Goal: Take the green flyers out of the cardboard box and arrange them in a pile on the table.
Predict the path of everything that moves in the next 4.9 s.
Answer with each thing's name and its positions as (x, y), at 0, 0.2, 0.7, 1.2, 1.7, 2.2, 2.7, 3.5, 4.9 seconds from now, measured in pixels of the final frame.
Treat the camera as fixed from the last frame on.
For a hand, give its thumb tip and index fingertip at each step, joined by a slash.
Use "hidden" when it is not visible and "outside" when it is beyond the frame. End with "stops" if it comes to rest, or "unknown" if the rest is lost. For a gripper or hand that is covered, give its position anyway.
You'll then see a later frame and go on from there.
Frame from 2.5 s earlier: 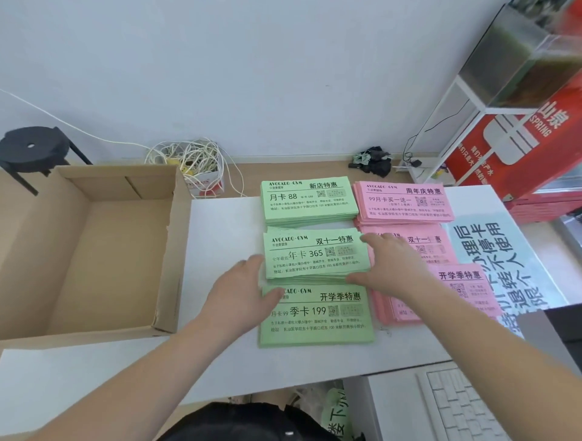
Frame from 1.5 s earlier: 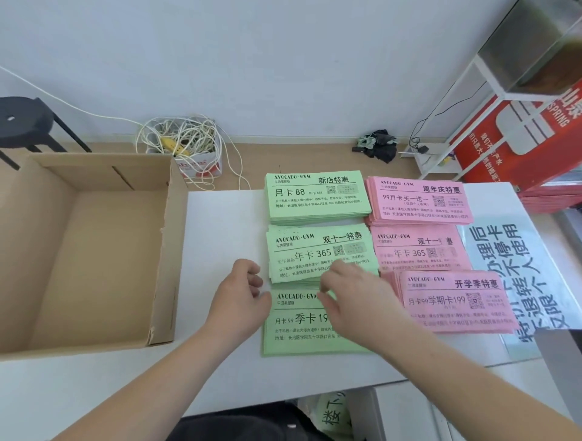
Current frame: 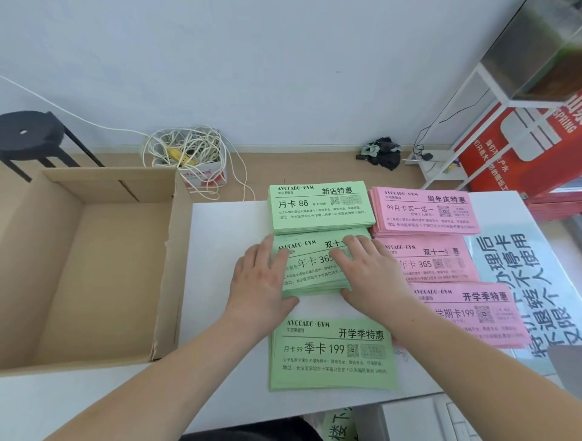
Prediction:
green flyer stack (199 season card): (333, 353) (333, 353) (333, 353) (333, 353) (333, 353) (331, 341) (332, 320) (339, 324) (339, 324)
left hand: (299, 295)/(286, 246) (297, 289)/(276, 234) (295, 286)/(278, 236) (295, 289)/(279, 235) (295, 330)/(281, 294) (303, 379)/(300, 348) (300, 362)/(287, 322) (409, 302)/(407, 300) (435, 289)/(391, 283)
right hand: (351, 298)/(340, 260) (348, 295)/(332, 259) (333, 283)/(312, 246) (315, 287)/(320, 242) (321, 368)/(326, 322) (358, 385)/(359, 358) (354, 369)/(362, 340) (470, 261)/(465, 259) (468, 251)/(475, 251)

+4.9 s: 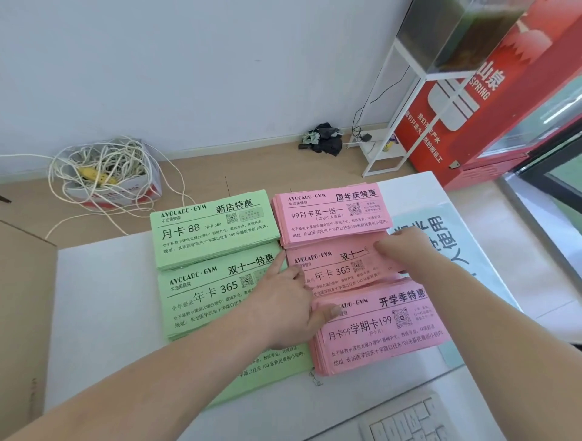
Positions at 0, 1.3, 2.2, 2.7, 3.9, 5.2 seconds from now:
thin pink flyer bundle (365 annual card): (343, 268) (139, 413) outside stops
thin pink flyer bundle (365 annual card): hidden (343, 271) (343, 271) (343, 271) (345, 271) (153, 377)
left hand: (340, 308)/(307, 300) (137, 332)/(155, 342) (338, 338)/(329, 314) (300, 287)/(302, 285) (321, 280)/(328, 269) (41, 398)/(77, 334)
right hand: (383, 249)/(389, 248) (238, 364)/(234, 339) (372, 368)/(382, 388) (372, 268)/(366, 269) (375, 273)/(365, 256) (173, 352)/(158, 336)

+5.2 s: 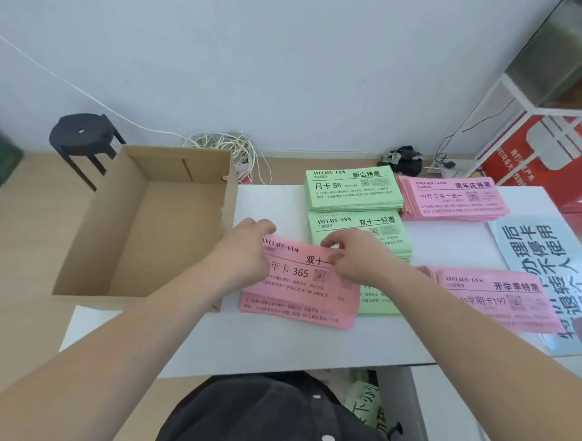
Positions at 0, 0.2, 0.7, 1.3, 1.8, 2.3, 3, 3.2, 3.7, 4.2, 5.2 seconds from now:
thin pink flyer bundle (365 annual card): (301, 280) (298, 290) (315, 314) stops
thick pink flyer stack (199 semester card): (493, 300) (493, 300) (493, 300) (493, 282) (481, 249) (479, 244) (472, 243) (472, 243) (477, 247) (479, 250) (478, 252)
left hand: (256, 257)/(274, 228) (261, 262)/(274, 237) (421, 261)/(427, 245) (465, 279)/(475, 252) (454, 247)/(465, 220) (461, 260)/(451, 242) (443, 278)/(439, 254) (445, 279)/(436, 253) (452, 244)/(445, 233) (454, 251)/(441, 228) (447, 243)/(443, 230)
right hand: (334, 255)/(320, 246) (329, 262)/(321, 248) (471, 287)/(482, 304) (487, 290)/(492, 289) (477, 256)/(480, 254) (458, 277)/(467, 256) (448, 289)/(455, 254) (453, 290)/(462, 259) (476, 267)/(488, 255) (472, 273)/(479, 257) (460, 281)/(481, 260)

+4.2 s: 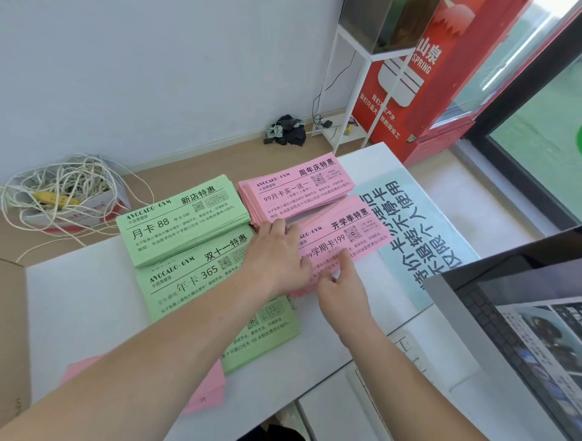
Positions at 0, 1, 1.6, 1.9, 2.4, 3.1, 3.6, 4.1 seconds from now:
thin pink flyer bundle (365 annual card): (159, 382) (159, 382) (159, 382) (159, 382) (159, 382) (118, 405) (104, 432) outside
thick pink flyer stack (199 semester card): (335, 241) (335, 242) (326, 233) stops
left hand: (308, 256)/(294, 230) (300, 250)/(295, 233) (276, 265)/(289, 240) (280, 256)/(291, 233) (264, 268)/(285, 252) (115, 404)/(122, 346) (102, 421)/(92, 394) outside
right hand: (328, 275)/(335, 251) (320, 289)/(338, 252) (298, 282)/(312, 241) (331, 263)/(355, 231) (305, 265)/(322, 234) (166, 384)/(181, 372) (182, 374)/(188, 327) (225, 412)/(203, 409)

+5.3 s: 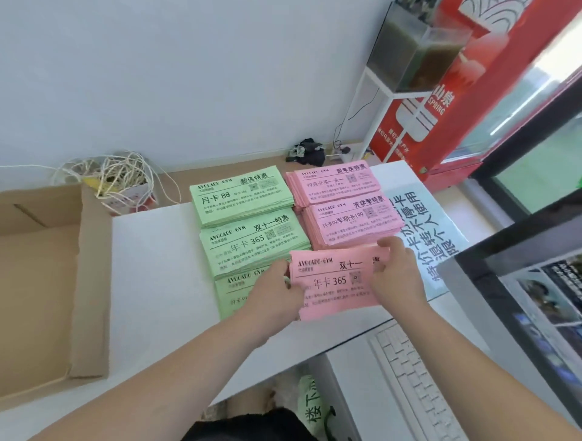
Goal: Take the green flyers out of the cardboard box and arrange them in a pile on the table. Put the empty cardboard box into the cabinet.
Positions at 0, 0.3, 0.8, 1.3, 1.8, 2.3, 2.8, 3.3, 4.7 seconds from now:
thin pink flyer bundle (365 annual card): (339, 281) (365, 270) (368, 267) (366, 266) (367, 269) (367, 269) (367, 269) (367, 269) hidden
open cardboard box: (44, 291) (44, 291) (44, 291) (44, 291) (44, 291) (44, 291) (44, 291) (130, 305) outside
left hand: (299, 282)/(302, 271) (343, 272)/(341, 258) (346, 285)/(344, 275) (355, 292)/(345, 275) (331, 289)/(333, 277) (212, 287)/(219, 265) (80, 338)/(41, 373) outside outside
right hand: (380, 263)/(380, 240) (393, 264)/(393, 246) (383, 297)/(385, 258) (375, 293)/(382, 252) (360, 275)/(360, 255) (221, 261)/(224, 255) (103, 290)/(108, 280) (150, 414)/(131, 372) outside

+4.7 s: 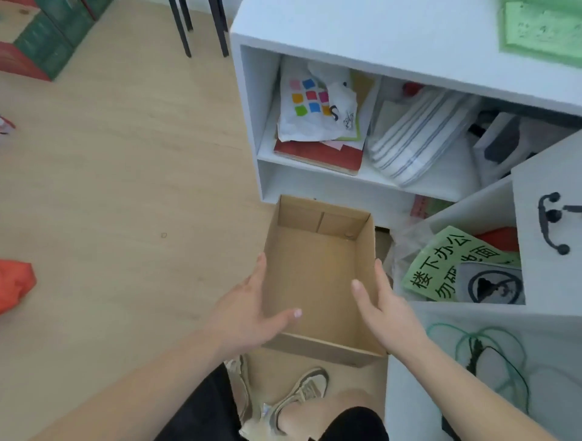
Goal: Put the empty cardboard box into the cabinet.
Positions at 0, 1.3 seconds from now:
open cardboard box: (320, 277) (316, 185)
left hand: (301, 313)/(261, 249) (301, 233)/(303, 223)
right hand: (355, 283)/(377, 257) (306, 224)/(312, 222)

